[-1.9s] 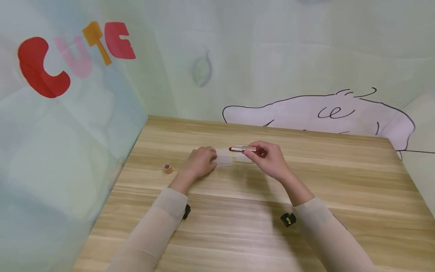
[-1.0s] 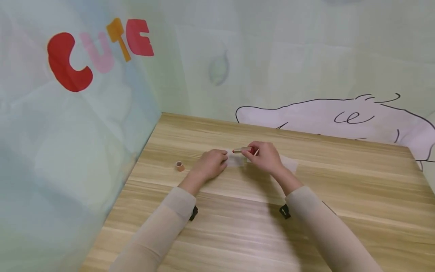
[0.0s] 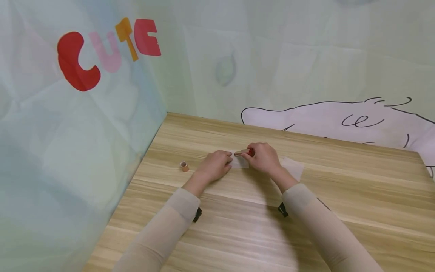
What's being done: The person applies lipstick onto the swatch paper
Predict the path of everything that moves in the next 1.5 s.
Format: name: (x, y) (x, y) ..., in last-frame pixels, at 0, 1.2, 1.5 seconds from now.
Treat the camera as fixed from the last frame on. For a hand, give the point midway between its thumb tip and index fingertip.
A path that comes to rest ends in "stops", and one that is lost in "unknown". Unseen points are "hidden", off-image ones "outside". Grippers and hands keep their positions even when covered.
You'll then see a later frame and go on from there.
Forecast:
red lipstick in rose-gold tube: (245, 152) (257, 154) (271, 153)
right hand: (236, 155) (249, 157) (264, 156)

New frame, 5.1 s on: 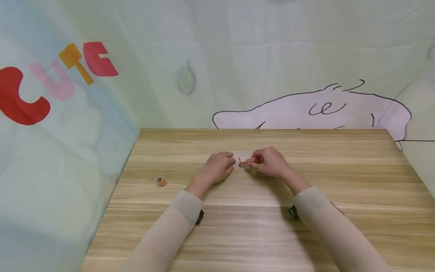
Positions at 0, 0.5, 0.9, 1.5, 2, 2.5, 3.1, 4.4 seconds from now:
red lipstick in rose-gold tube: (249, 161) (269, 152) (283, 154) (291, 155) (291, 156) (287, 157) (280, 157) (278, 160)
left hand: (227, 164) (229, 162) (245, 163) (256, 165) stops
right hand: (242, 163) (260, 154) (274, 155) (282, 157) (282, 157) (278, 158) (272, 158) (270, 161)

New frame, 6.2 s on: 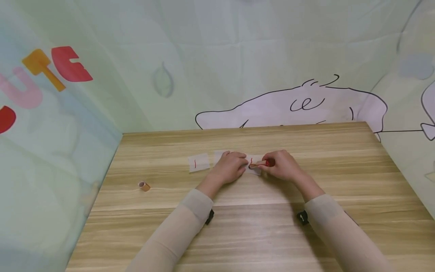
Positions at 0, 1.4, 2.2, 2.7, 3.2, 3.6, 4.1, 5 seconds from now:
red lipstick in rose-gold tube: (259, 164) (261, 158) (253, 154) (241, 157) (232, 159) (225, 163) (218, 168) (216, 170)
left hand: (239, 165) (231, 161) (221, 162) (218, 163) (216, 165) (213, 165) (207, 170) (206, 174)
right hand: (252, 166) (253, 161) (245, 156) (234, 159) (225, 161) (218, 165) (212, 170) (210, 170)

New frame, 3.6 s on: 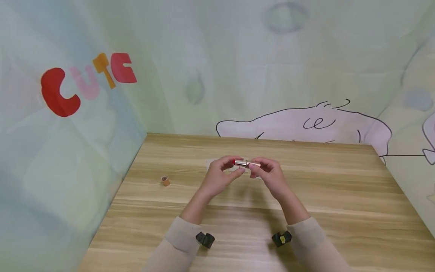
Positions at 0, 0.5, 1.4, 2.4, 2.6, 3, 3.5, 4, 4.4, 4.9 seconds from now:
red lipstick in rose-gold tube: (247, 163) (241, 167) (239, 168) (241, 170) (241, 170) (241, 171) (240, 172) (240, 173) (241, 172) (244, 167)
left hand: (236, 164) (231, 168) (229, 172) (230, 171) (230, 172) (229, 173) (227, 174) (227, 174) (228, 174) (223, 171)
right hand: (240, 165) (236, 168) (235, 168) (236, 167) (235, 169) (234, 170) (234, 172) (234, 170) (234, 171) (238, 167)

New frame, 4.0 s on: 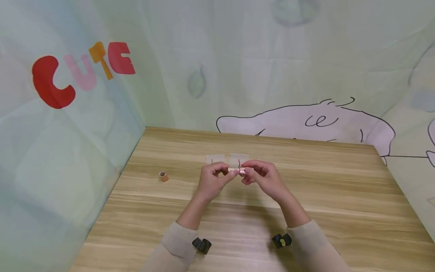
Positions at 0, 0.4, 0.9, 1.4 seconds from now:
red lipstick in rose-gold tube: (241, 171) (241, 170) (244, 165) (246, 164)
left hand: (227, 172) (228, 171) (222, 169) (199, 167)

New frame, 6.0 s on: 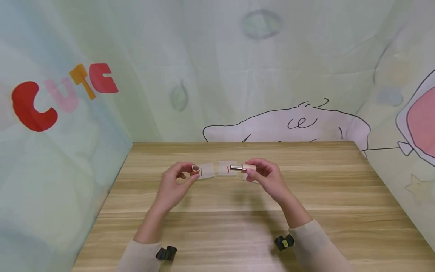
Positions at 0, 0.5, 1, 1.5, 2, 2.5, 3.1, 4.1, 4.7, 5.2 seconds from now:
red lipstick in rose-gold tube: (243, 168) (244, 167) (244, 167) (243, 168) (244, 169) (242, 172) (247, 174) (265, 171) (274, 169) (278, 167)
rose-gold lipstick cap: (194, 169) (206, 166) (216, 167) (222, 168) (224, 170) (231, 173) (241, 171) (264, 167) (275, 165) (278, 164)
left hand: (191, 170) (203, 167) (211, 169) (218, 169) (221, 171) (226, 175) (236, 171) (260, 168) (270, 166) (274, 165)
right hand: (238, 167) (238, 167) (238, 167) (238, 168) (236, 169) (233, 172) (237, 175) (255, 174) (264, 170) (268, 169)

